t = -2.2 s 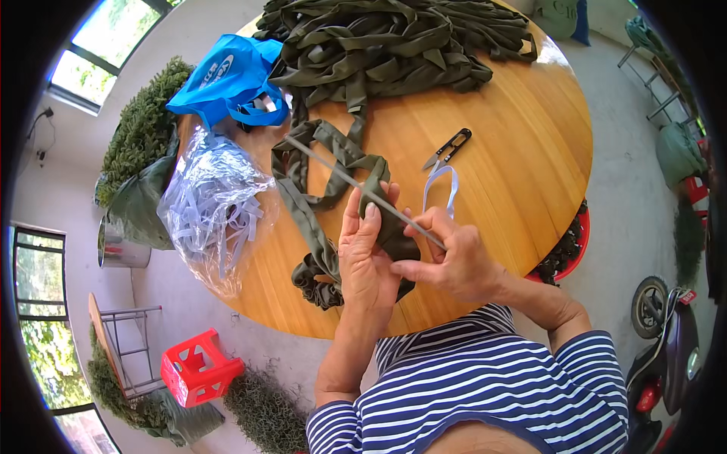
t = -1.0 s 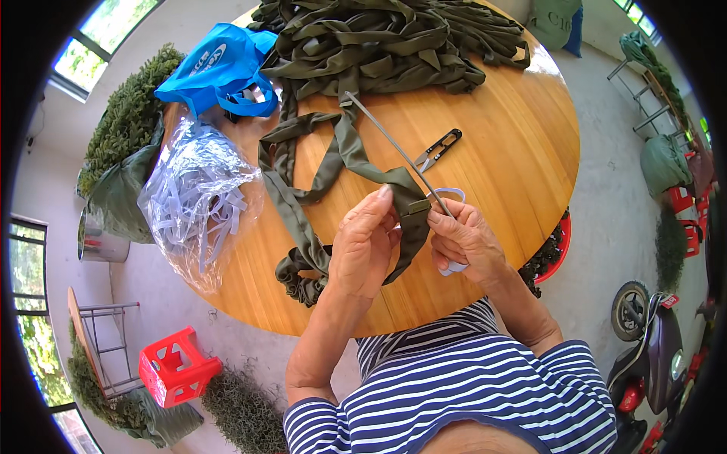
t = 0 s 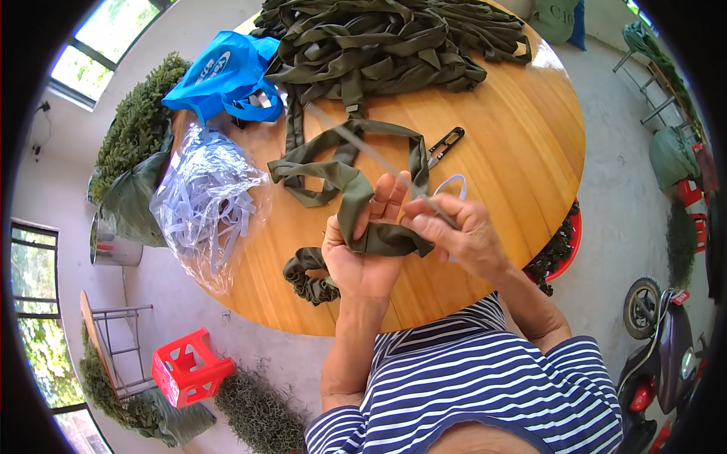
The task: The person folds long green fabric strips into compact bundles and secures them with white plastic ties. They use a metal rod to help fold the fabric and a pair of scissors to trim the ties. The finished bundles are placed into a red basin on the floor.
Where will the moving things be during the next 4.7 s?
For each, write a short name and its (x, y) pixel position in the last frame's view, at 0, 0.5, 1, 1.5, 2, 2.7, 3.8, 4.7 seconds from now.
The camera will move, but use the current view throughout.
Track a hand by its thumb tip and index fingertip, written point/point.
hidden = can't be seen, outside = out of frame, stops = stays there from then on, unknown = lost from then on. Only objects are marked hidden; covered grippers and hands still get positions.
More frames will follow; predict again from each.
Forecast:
thin metal rod: (384, 166) (411, 138) (391, 196) (381, 151) (394, 175) (417, 245) hidden hidden
green fabric tube loop: (354, 187) (363, 199) (363, 208) (387, 178) (413, 190) (358, 185) (378, 194) (381, 213)
white elastic band: (457, 179) (451, 183) (439, 188) (473, 192) (475, 192) (478, 212) (475, 208) (469, 202)
left hand: (345, 212)/(353, 235) (380, 211)/(385, 200) (385, 227)/(399, 216) (391, 219)/(388, 213) (417, 232)/(431, 219) (348, 221)/(362, 224) (393, 211)/(409, 206) (396, 215)/(415, 220)
right hand: (417, 220)/(410, 218) (438, 226)/(450, 219) (437, 252)/(432, 229) (418, 225)/(414, 226) (442, 224)/(433, 232) (510, 279)/(491, 266) (477, 266)/(467, 244) (466, 260)/(458, 235)

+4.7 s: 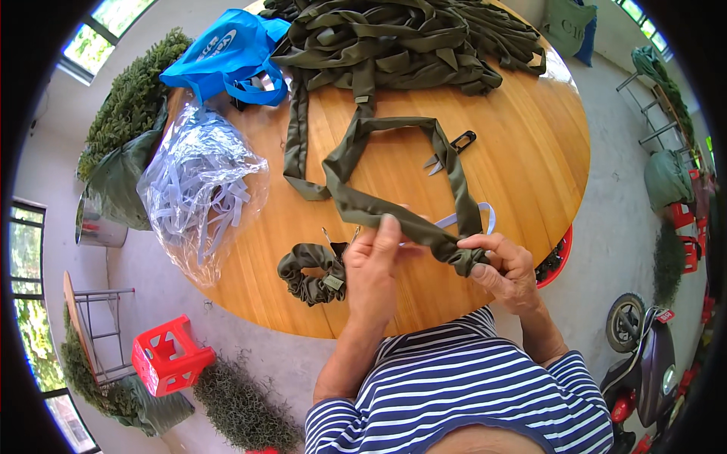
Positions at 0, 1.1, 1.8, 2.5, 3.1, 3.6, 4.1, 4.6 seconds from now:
green fabric tube loop: (386, 213) (365, 218) (414, 222) (376, 222) (374, 214) (382, 219) (391, 221) (388, 231)
white elastic band: (477, 209) (427, 281) (446, 292) (427, 275) (419, 275) (422, 259) (430, 264) (408, 267)
left hand: (403, 217)/(421, 224) (332, 212)/(349, 200) (403, 219)/(424, 218) (333, 210)/(348, 204) (371, 199)/(383, 201) (276, 180)/(278, 151) (387, 213)/(374, 184) (339, 199)/(349, 177)
right hand: (470, 268)/(463, 242) (443, 239)/(439, 193) (436, 241)/(434, 207) (453, 274)/(443, 245) (421, 236)/(404, 186) (466, 235)/(442, 220) (440, 243)/(439, 194) (441, 261)/(426, 231)

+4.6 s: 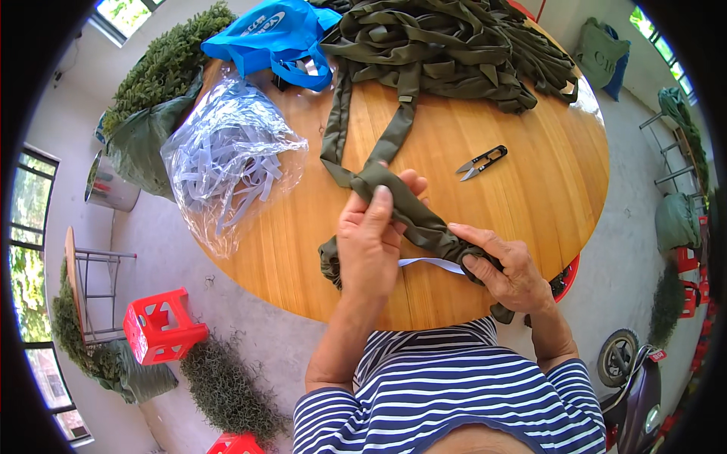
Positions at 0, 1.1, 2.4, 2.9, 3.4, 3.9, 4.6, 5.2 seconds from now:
green fabric tube loop: (423, 225) (401, 210) (420, 221) (432, 221) (437, 228) (448, 243) (457, 249) (470, 243)
white elastic band: (435, 262) (439, 263) (439, 265) (452, 274) (439, 275) (437, 289) (449, 287) (449, 290)
left hand: (382, 186)/(393, 167) (341, 170)/(369, 180) (337, 181)/(363, 156) (440, 209)/(440, 193) (380, 192)/(391, 169) (422, 203)/(427, 182) (425, 211)/(433, 190) (408, 208)/(452, 200)
right hand: (467, 262)/(457, 231) (474, 275)/(472, 253) (490, 264)/(471, 233) (477, 249)/(464, 211) (480, 261)/(459, 228) (457, 257)/(451, 215) (477, 262)/(466, 238) (473, 253)/(467, 222)

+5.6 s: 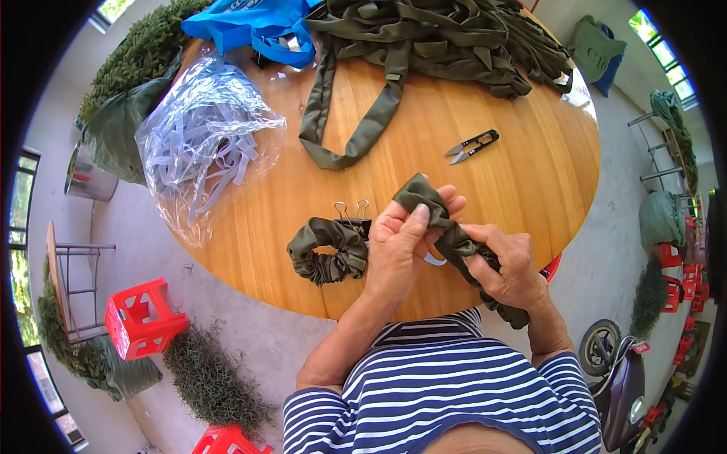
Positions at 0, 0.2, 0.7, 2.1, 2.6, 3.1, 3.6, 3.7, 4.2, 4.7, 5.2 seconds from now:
green fabric tube loop: (457, 244) (458, 235) (462, 244) (443, 238) (450, 242) (457, 249) (469, 256) stops
white elastic band: (434, 261) (376, 240) (413, 204) (392, 172) (396, 182) (408, 179) (415, 190) (414, 187) (409, 183) (404, 178) (412, 188)
left hand: (424, 204)/(430, 178) (441, 214)/(447, 186) (394, 198)/(447, 201) (374, 196)/(420, 188) (431, 218)/(433, 192) (402, 202)/(435, 207) (396, 204)/(438, 212) (400, 203)/(441, 214) (412, 213)/(440, 227) (417, 214)/(437, 228) (402, 210)/(439, 232)
right hand: (469, 252)/(465, 229) (462, 247)/(463, 225) (474, 254)/(464, 226) (470, 249)/(458, 228) (466, 248)/(456, 223) (464, 255)/(445, 216) (482, 256)/(452, 230) (479, 254)/(452, 229) (473, 261)/(449, 231) (473, 250)/(451, 233) (481, 256)/(452, 241)

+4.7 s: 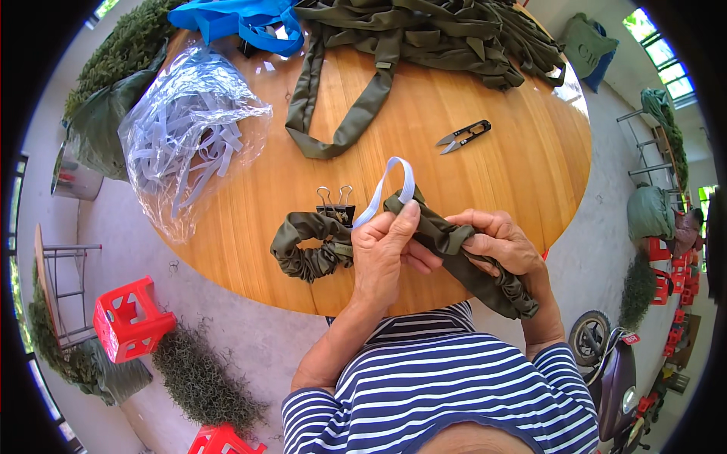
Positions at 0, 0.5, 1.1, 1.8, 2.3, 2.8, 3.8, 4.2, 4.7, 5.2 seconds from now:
green fabric tube loop: (463, 253) (465, 253) (468, 255) (468, 253) (472, 253) (464, 268) (456, 257) (451, 257) (457, 260) (420, 227)
white elastic band: (394, 168) (403, 178) (404, 179) (400, 174) (402, 182) (391, 190) (377, 182) (365, 189) (396, 185) (360, 161)
left hand: (408, 205)/(429, 219) (393, 201)/(431, 223) (399, 197)/(435, 226) (412, 217)/(423, 233) (404, 216)/(422, 217) (396, 213)/(414, 224) (389, 200)/(413, 212) (379, 200)/(403, 204) (416, 211)/(419, 203) (366, 178)/(378, 180)
right hand: (466, 242)/(442, 225) (474, 248)/(444, 232) (470, 248)/(444, 233) (470, 242)/(452, 233) (478, 232)/(456, 224) (465, 265)/(447, 249) (460, 254)/(447, 239) (456, 260)/(445, 235) (444, 249)/(443, 225) (444, 277)/(452, 244)

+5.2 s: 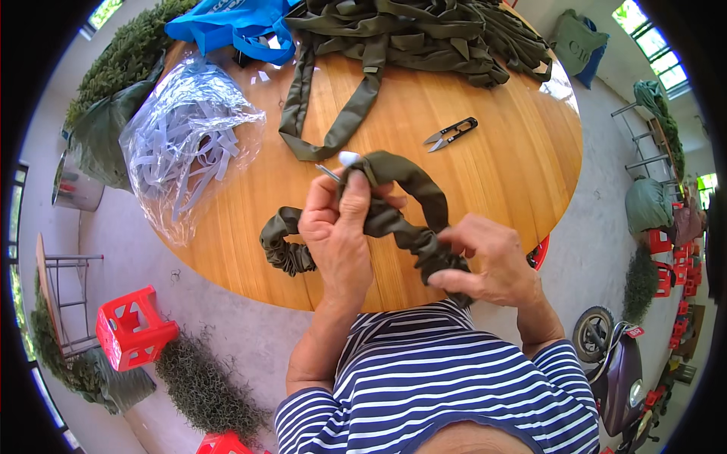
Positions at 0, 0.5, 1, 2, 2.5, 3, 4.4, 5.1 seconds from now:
thin metal rod: (329, 174) (363, 142) (424, 83) (453, 59) (459, 53) (462, 44) hidden (559, 72)
green fabric tube loop: (409, 221) (407, 231) (400, 174) (402, 133) (415, 114) (422, 109) (375, 123) (342, 137)
white elastic band: (349, 159) (391, 159) (442, 142) hidden hidden hidden (446, 142) (438, 172)
green scrunchie with binder clip: (286, 241) (286, 241) (286, 241) (327, 179) (339, 160) (374, 206) (411, 156) (434, 172)
left hand: (354, 174)/(366, 177) (389, 178)/(393, 179) (404, 200)/(403, 187) (390, 189)/(377, 187) (392, 166)/(375, 175) (406, 139)/(385, 137) (403, 114)/(386, 132) (343, 144)/(334, 159)
right hand: (436, 270)/(442, 238) (438, 202)/(440, 204) (421, 52)/(418, 90) (454, 33)/(444, 57) (454, 27)/(446, 54) (469, 9)/(457, 36) (424, 107)/(414, 94) (407, 115)/(426, 125)

